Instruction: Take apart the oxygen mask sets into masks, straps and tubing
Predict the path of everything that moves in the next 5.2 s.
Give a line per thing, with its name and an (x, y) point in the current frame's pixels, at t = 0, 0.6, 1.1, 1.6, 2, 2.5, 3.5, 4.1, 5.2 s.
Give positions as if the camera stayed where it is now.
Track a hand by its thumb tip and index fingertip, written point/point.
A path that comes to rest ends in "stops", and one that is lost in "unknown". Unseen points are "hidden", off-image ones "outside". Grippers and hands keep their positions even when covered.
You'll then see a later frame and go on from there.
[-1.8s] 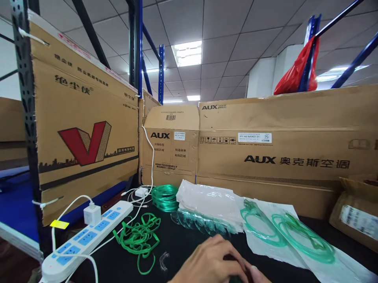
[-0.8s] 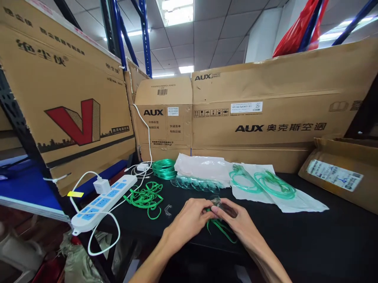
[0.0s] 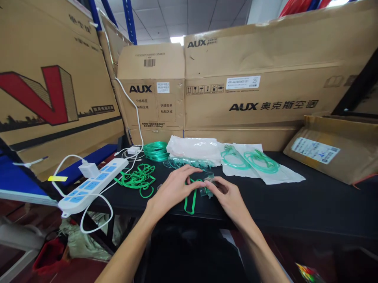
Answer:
clear green oxygen mask: (207, 187) (208, 186) (208, 187) (217, 183) (212, 185) (210, 186) (205, 184) (205, 189) (208, 185)
green elastic strap: (191, 200) (202, 214) (187, 206) (186, 194) (191, 182) (143, 177) hidden hidden hidden
small metal nose clip: hidden hidden hidden hidden hidden hidden (199, 185) (203, 184) (206, 182)
left hand: (203, 182)/(204, 174) (202, 185)/(204, 194) (201, 180)/(205, 180) (188, 170)/(190, 173) (183, 156)/(182, 156) (144, 169)/(143, 167) (198, 181)/(202, 184) (204, 184)/(204, 184) (207, 185)/(208, 187)
right hand: (205, 181)/(206, 184) (205, 181)/(207, 187) (205, 183)/(205, 184) (217, 176)/(216, 181) (208, 181)/(207, 182) (206, 182)/(206, 182) (204, 186)/(200, 176) (204, 185)/(201, 174) (208, 183)/(203, 178)

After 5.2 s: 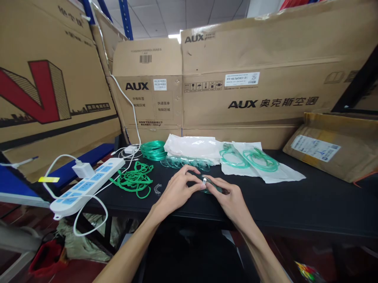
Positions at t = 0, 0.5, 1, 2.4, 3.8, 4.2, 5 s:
clear green oxygen mask: (206, 185) (206, 185) (205, 189) (202, 185) (218, 175) (213, 162) (211, 165)
small metal nose clip: (204, 181) (204, 181) (201, 184) (183, 167) hidden hidden hidden
left hand: (205, 184)/(206, 186) (205, 184)/(206, 185) (204, 185)/(207, 180) (186, 169)/(187, 166) (184, 172)/(186, 165) (201, 161)/(204, 158) (200, 162)/(203, 159)
right hand: (206, 183)/(201, 177) (206, 183)/(201, 178) (204, 181)/(203, 178) (202, 186)/(201, 181) (211, 173)/(211, 168) (214, 155)/(214, 151) (217, 158)/(216, 150)

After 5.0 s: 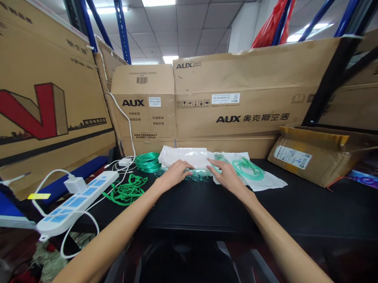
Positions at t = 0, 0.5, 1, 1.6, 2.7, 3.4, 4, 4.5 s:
white plastic packaging bag: (255, 173) (263, 172) (250, 144) (201, 158) (208, 169) (191, 157) (192, 157) (188, 157)
coiled green tubing: (248, 170) (258, 169) (252, 147) (204, 161) (219, 172) (236, 181) (205, 204) (203, 208)
clear green oxygen mask: hidden hidden hidden hidden (209, 163) (223, 164) (191, 184) (193, 185)
green elastic strap: hidden hidden hidden hidden (218, 167) (235, 173) (202, 192) (201, 192)
left hand: (193, 173)/(195, 169) (199, 172)/(201, 168) (213, 165)/(212, 160) (190, 151)/(192, 151) (178, 148)/(178, 151) (182, 155)/(181, 149) (186, 157)/(184, 154) (199, 181)/(200, 184)
right hand: (208, 168)/(207, 160) (237, 169)/(240, 165) (248, 144)/(250, 141) (204, 168)/(197, 163) (234, 173)/(233, 172) (252, 181)/(249, 178) (219, 193)/(219, 189) (212, 193)/(201, 186)

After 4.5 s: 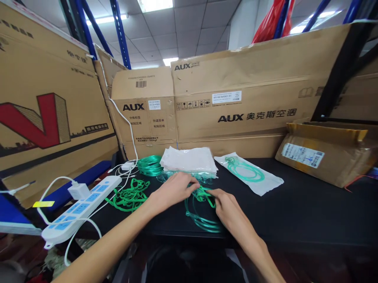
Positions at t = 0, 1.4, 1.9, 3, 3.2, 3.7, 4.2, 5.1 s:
coiled green tubing: (205, 214) (212, 219) (212, 219) (207, 219) (207, 219) (208, 220) (207, 219) (214, 222)
clear green oxygen mask: (195, 189) (199, 207) (199, 205) (196, 205) (194, 205) (193, 207) (186, 198) (180, 194)
green elastic strap: (204, 196) (207, 217) (207, 218) (204, 216) (204, 216) (203, 219) (199, 211) (199, 206)
left hand: (201, 184)/(202, 188) (202, 197)/(201, 206) (200, 200)/(198, 205) (200, 195)/(198, 209) (202, 198)/(199, 211) (197, 201)/(196, 209) (188, 186)/(188, 188) (224, 206)/(224, 198)
right hand: (215, 197)/(203, 189) (204, 200)/(202, 205) (202, 200)/(203, 208) (199, 200)/(202, 207) (200, 200)/(201, 206) (199, 202)/(199, 208) (202, 195)/(197, 194) (236, 191)/(232, 196)

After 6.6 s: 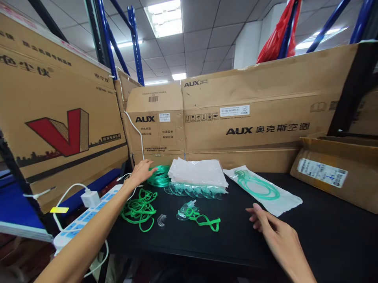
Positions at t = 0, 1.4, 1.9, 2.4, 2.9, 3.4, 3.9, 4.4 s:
clear green oxygen mask: (187, 211) (195, 204) (213, 207) stops
green elastic strap: (205, 221) (199, 221) (208, 234) (204, 226) (197, 225) (197, 222) (195, 217) (204, 219)
left hand: (156, 169)/(154, 164) (204, 214)/(201, 202) (208, 212)/(203, 197) (205, 213)/(208, 209) (201, 212)/(206, 218) (199, 206)/(202, 202) (192, 204)/(200, 208) (207, 213)/(214, 215)
right hand: (253, 206)/(248, 214) (201, 231)/(195, 226) (215, 199)/(208, 201) (210, 206)/(209, 203) (211, 206)/(212, 207) (211, 206)/(213, 206) (214, 206)/(215, 205) (212, 207)/(212, 203)

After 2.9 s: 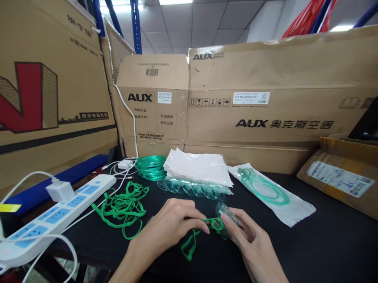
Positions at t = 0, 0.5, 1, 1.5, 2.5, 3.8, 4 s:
clear green oxygen mask: (226, 218) (225, 219) (226, 216) (223, 217) (220, 218) (246, 214) (237, 211)
green elastic strap: (198, 236) (198, 231) (195, 224) (206, 227) (204, 223) (207, 227) (173, 213)
left hand: (205, 220)/(210, 229) (203, 213)/(206, 206) (192, 208)/(203, 213) (211, 220)/(220, 224) (207, 218)/(208, 226) (214, 221)/(214, 229) (184, 192)/(183, 198)
right hand: (220, 215)/(218, 214) (219, 215)/(219, 212) (223, 214)/(222, 210) (221, 215)/(218, 208) (222, 217)/(218, 210) (244, 210)/(242, 206) (236, 211)/(236, 205)

